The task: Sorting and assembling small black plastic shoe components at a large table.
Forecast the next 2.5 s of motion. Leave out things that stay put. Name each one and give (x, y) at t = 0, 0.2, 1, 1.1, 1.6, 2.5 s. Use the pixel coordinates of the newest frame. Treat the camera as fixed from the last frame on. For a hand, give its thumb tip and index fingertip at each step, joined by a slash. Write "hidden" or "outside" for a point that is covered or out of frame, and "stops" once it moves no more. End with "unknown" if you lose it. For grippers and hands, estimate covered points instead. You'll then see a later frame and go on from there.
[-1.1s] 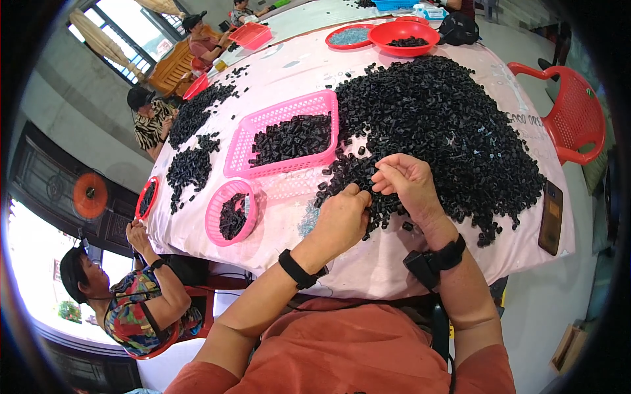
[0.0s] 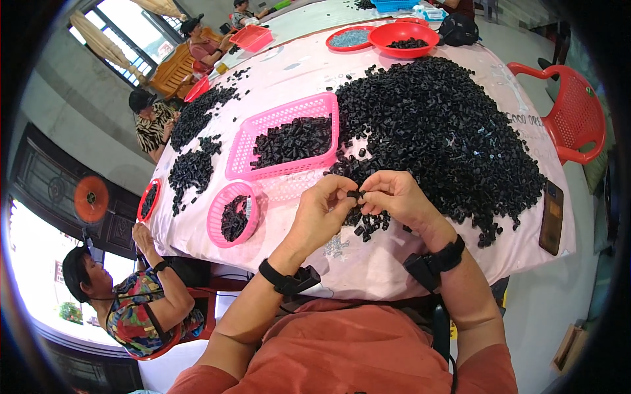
left hand: (353, 201)/(354, 191) (352, 199)/(355, 186) (361, 202)/(364, 190) (360, 202)/(364, 189) (358, 203)/(357, 196) (345, 244)/(343, 242)

